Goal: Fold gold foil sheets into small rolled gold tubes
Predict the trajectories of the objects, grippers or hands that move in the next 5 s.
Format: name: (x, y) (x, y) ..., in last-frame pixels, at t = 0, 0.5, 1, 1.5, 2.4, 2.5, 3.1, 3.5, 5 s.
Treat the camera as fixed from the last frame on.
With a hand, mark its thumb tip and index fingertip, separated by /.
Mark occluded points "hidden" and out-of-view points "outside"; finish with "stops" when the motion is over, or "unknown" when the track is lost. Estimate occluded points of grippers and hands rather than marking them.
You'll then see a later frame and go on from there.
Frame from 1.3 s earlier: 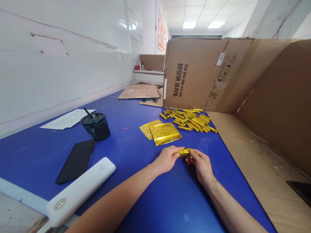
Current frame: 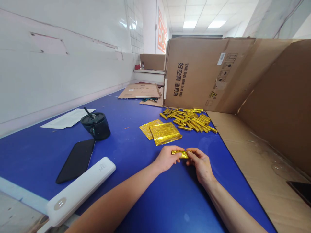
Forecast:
left hand: (181, 154)/(185, 151) (179, 150)/(182, 149) (177, 148)/(179, 147) (181, 154)/(184, 150) (182, 154)/(186, 151) (181, 154)/(186, 150) (180, 152)/(185, 148) (179, 151)/(182, 146) (182, 152)/(184, 148)

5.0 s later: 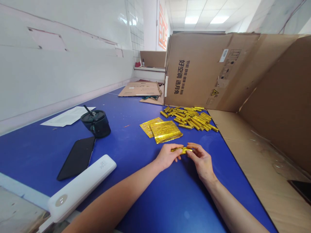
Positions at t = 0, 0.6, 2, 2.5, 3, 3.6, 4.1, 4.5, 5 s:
right hand: (188, 151)/(189, 147) (188, 152)/(187, 153) (189, 150)/(187, 151) (186, 151)/(185, 151) (186, 151)/(183, 153) (186, 151)/(184, 153) (186, 151)/(184, 152) (184, 152)/(183, 152) (187, 150)/(185, 150)

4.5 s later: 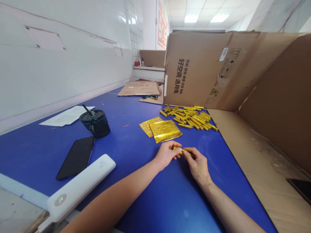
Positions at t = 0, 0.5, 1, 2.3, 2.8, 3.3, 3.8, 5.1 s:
left hand: (182, 149)/(182, 148) (179, 145)/(179, 146) (177, 143)/(177, 144) (176, 141)/(173, 143) (178, 142)/(175, 144) (181, 150)/(179, 137) (182, 151)/(186, 147) (183, 154)/(188, 149)
right hand: (184, 152)/(182, 151) (187, 149)/(184, 149) (189, 148)/(186, 147) (187, 149)/(191, 147) (187, 148)/(185, 148) (189, 147)/(187, 150) (185, 150)/(181, 147) (187, 149)/(184, 149)

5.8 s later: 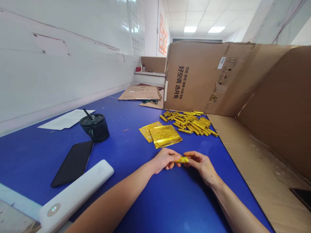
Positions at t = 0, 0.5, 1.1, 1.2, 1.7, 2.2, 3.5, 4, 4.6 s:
small folded gold foil tube: (182, 160) (182, 161) (181, 159) (181, 160) (181, 160) (180, 161) (181, 156) (185, 147) hidden
left hand: (181, 157)/(183, 160) (183, 158)/(182, 165) (183, 158)/(184, 158) (183, 158)/(184, 158) (182, 156)/(182, 159) (182, 156)/(181, 160) (177, 149)/(177, 152) (169, 144)/(171, 147) (173, 149)/(175, 152)
right hand: (186, 160)/(184, 155) (185, 160)/(183, 161) (186, 158)/(184, 154) (186, 158)/(183, 155) (186, 156)/(184, 157) (184, 157)/(182, 158) (188, 154)/(185, 154) (190, 152)/(190, 154) (179, 135)/(178, 131)

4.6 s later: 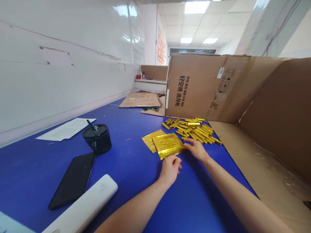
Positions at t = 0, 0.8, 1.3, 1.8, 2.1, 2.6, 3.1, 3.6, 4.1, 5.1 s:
gold foil sheet with paper backing: (169, 145) (172, 144) (206, 166) (200, 172) (199, 179) (193, 174) (197, 173) (199, 170) (199, 171) (196, 172)
left hand: (179, 160)/(181, 163) (180, 161)/(183, 165) (198, 184)/(195, 160) (187, 175)/(187, 181) (185, 175)/(187, 177) (177, 168)/(176, 167) (179, 165)/(178, 165) (181, 162)/(176, 152) (181, 161)/(180, 163) (180, 163)/(182, 164)
right hand: (184, 144)/(183, 140) (186, 149)/(184, 150) (200, 168)/(197, 171) (212, 183)/(214, 165) (204, 174)/(208, 180) (201, 170)/(201, 167) (208, 163)/(207, 156) (210, 165)/(206, 167) (211, 161)/(205, 167) (208, 163)/(206, 168)

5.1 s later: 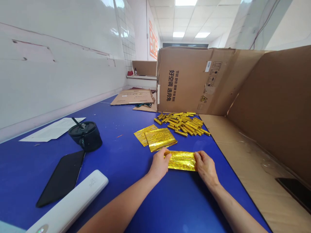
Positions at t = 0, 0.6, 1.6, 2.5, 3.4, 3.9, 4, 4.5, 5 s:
left hand: (169, 155)/(171, 155) (189, 181)/(190, 162) (196, 199)/(191, 168) (195, 199)/(191, 170) (196, 199)/(191, 162) (195, 197)/(184, 162) stops
right hand: (195, 152)/(193, 157) (193, 156)/(192, 160) (192, 157)/(193, 161) (195, 154)/(196, 153) (178, 174)/(179, 157) unknown

